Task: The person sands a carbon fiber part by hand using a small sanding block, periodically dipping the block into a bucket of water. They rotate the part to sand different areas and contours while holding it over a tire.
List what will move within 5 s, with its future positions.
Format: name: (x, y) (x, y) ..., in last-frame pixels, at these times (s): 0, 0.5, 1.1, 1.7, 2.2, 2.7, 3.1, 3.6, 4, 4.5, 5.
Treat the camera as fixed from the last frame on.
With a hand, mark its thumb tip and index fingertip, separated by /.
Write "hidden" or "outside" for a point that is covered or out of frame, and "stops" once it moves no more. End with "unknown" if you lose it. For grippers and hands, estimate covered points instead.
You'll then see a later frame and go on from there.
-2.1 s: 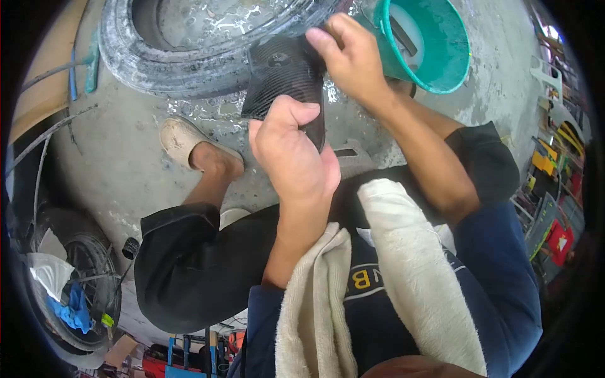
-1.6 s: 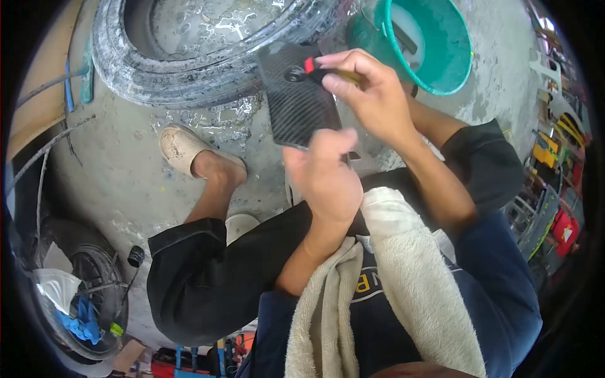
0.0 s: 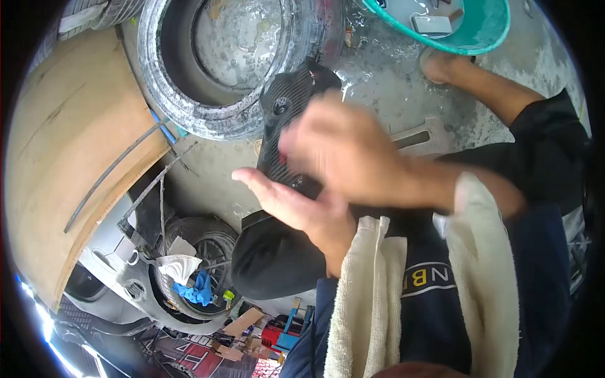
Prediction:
black carbon fiber part: (285, 125) (296, 134) (292, 121) (295, 119) (289, 121) (287, 121) (300, 129) (303, 130) (303, 137) stops
small red and black sanding block: (293, 158) (295, 161) (298, 165) (299, 156) (294, 170) (300, 177) (316, 86) (310, 99) (300, 129) (300, 149) (305, 113)
left hand: (230, 169)/(274, 138) (252, 171)/(264, 143) (242, 169)/(281, 137) (240, 166)/(281, 136) (232, 167)/(271, 124) (231, 167)/(274, 128) (235, 156)/(276, 116) (251, 146)/(284, 118) (260, 147)/(286, 115) (269, 156)/(291, 117) (272, 166)/(298, 115)
right hand: (298, 154)/(288, 142) (302, 133)/(298, 114) (302, 144)/(299, 125) (302, 135)/(294, 120) (300, 144)/(289, 129) (303, 154)/(294, 144) (309, 107)/(304, 95) (311, 102)/(304, 92) (307, 121)/(298, 111) (299, 132)/(293, 121) (307, 114)/(300, 104)

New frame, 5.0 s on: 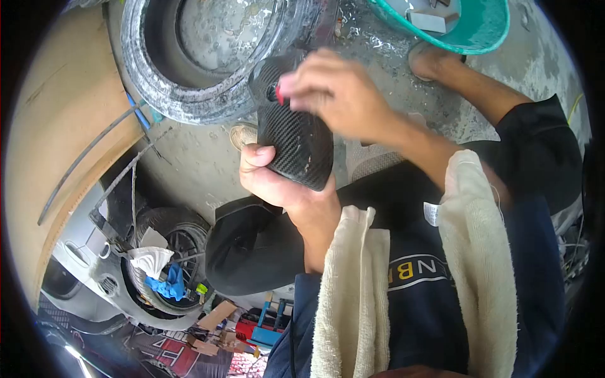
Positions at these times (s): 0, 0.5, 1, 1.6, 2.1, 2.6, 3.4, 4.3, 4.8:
small red and black sanding block: (293, 94) (305, 45) (311, 45) (322, 42) (320, 42) (335, 58) (331, 39) (333, 45) (330, 47)
left hand: (254, 149)/(284, 97) (260, 148)/(281, 93) (260, 145)/(274, 89) (243, 148)/(268, 95) (244, 142)/(265, 88) (244, 144)/(273, 90) (241, 154)/(259, 111) (254, 150)/(276, 91) (261, 142)/(275, 85)
right hand: (296, 95)/(289, 84) (297, 64)/(297, 54) (306, 57)/(305, 50) (303, 53)/(305, 53) (308, 45)/(309, 45) (318, 49)/(323, 53) (322, 43)/(321, 49) (326, 44)/(330, 53) (319, 47)/(323, 44)

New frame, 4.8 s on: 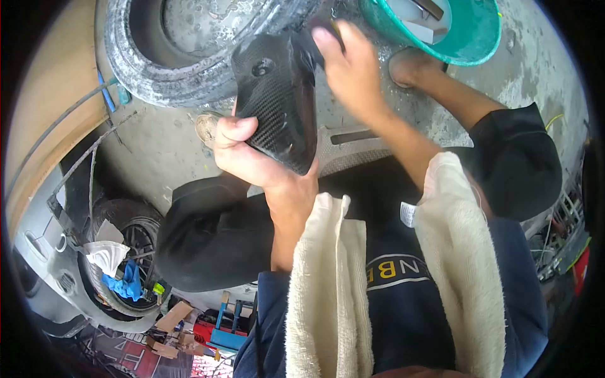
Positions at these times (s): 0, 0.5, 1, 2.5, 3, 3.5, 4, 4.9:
black carbon fiber part: (276, 99) (273, 100) (279, 97) (269, 106) (263, 105) (270, 100) (264, 105) (271, 99)
small red and black sanding block: (325, 36) (327, 73) (319, 54) (301, 75) outside (365, 11) (303, 81) (305, 36)
left hand: (243, 120)/(266, 61) (260, 120)/(262, 67) (278, 114)/(276, 71) (252, 129)/(262, 69) (217, 114)/(237, 71) (245, 103)/(254, 60) (248, 127)/(256, 73) (273, 127)/(270, 75)
right hand: (315, 33)/(318, 32) (313, 53)/(325, 54) (310, 50)/(322, 50) (290, 63)/(295, 53) outside (361, 13)/(347, 9) (295, 83)/(290, 67) (297, 36)/(296, 27)

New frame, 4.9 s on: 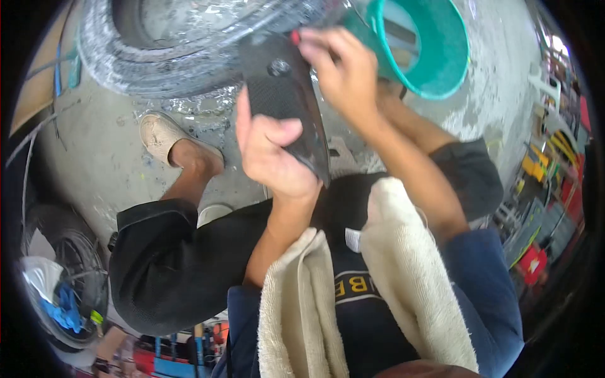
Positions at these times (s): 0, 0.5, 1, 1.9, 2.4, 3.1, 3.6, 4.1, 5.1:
black carbon fiber part: (282, 98) (290, 104) (273, 106) (260, 96) (262, 96) (276, 93) (283, 95) (290, 97) (280, 94)
small red and black sanding block: (314, 45) (315, 84) (299, 84) (296, 112) (315, 73) (299, 146) (319, 79) (317, 71) (299, 152)
left hand: (281, 129)/(282, 73) (275, 127)/(286, 66) (226, 115)/(262, 78) (217, 112)/(241, 79) (205, 108)/(228, 72) (219, 109)/(258, 67) (235, 76)/(261, 56) (242, 61)/(284, 49) (217, 73)/(274, 56)
right hand: (307, 43)/(307, 34) (314, 74)/(314, 63) (295, 101)/(298, 86) (300, 129)/(305, 115) (299, 101)/(305, 83) (308, 131)/(312, 122) (306, 98)/(314, 84) (311, 81)/(315, 70) (313, 133)/(317, 120)

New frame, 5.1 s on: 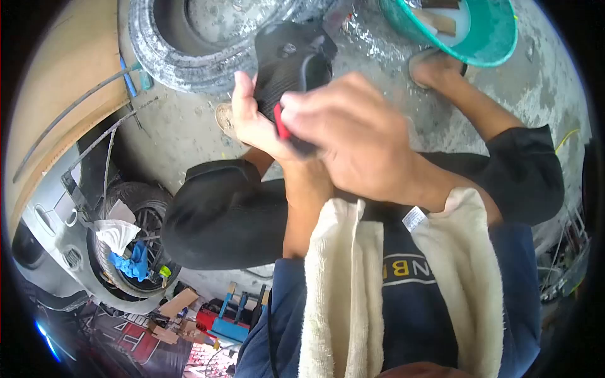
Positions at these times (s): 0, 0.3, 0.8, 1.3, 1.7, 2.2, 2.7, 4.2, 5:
black carbon fiber part: (291, 80) (291, 81) (291, 85) (288, 84) (286, 84) (269, 89) (264, 95) (260, 88) (252, 96)
small red and black sanding block: (291, 130) (288, 137) (323, 51) (422, 3) outside (295, 45) (306, 52) (330, 41) (324, 28)
left hand: (233, 75)/(277, 50) (240, 76)/(271, 56) (249, 85)/(275, 52) (230, 82)/(260, 49) (234, 77)/(260, 50) (255, 108)/(271, 61) (257, 127)/(265, 65) (226, 108)/(243, 58) (225, 107)/(244, 71)
right hand: (309, 112)/(300, 101) (302, 116)/(300, 105) (309, 70)/(311, 60) outside outside (290, 53)/(285, 41) (300, 46)/(297, 36) (313, 38)/(310, 27) (312, 32)/(310, 20)

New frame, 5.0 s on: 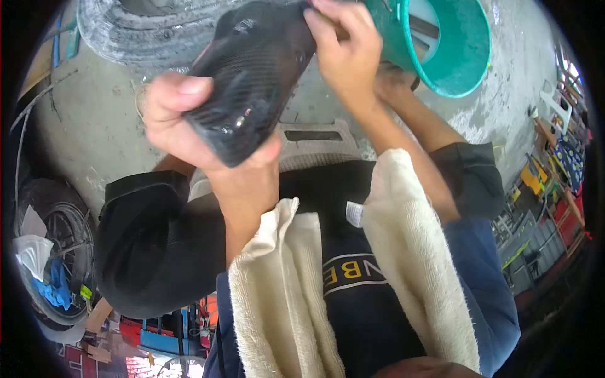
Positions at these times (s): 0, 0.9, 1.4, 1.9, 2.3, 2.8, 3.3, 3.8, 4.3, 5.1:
black carbon fiber part: (251, 77) (262, 74) (263, 69) (239, 59) (233, 50) (249, 50) (268, 59) (275, 62) (294, 67) (300, 70)
small red and black sanding block: (331, 23) (331, 46) (335, 47) (322, 57) (322, 72) (338, 52) (345, 52) (328, 67) (330, 60) (326, 53)
left hand: (202, 84)/(252, 40) (191, 84)/(279, 30) (184, 78)/(239, 21) (147, 72)/(202, 35) (139, 70)/(195, 32) (165, 58)/(215, 26) (186, 66)/(240, 21) (178, 86)/(272, 27) (199, 95)/(286, 26) (246, 94)/(292, 32)
right hand: (314, 22)/(321, 8) (311, 51)/(322, 39) (321, 47)/(332, 37) (314, 67)/(329, 54) (318, 86)/(333, 69) (323, 71)/(334, 59) (322, 67)/(331, 51) (311, 88)/(330, 70) (320, 89)/(330, 77) (320, 67)/(331, 48)

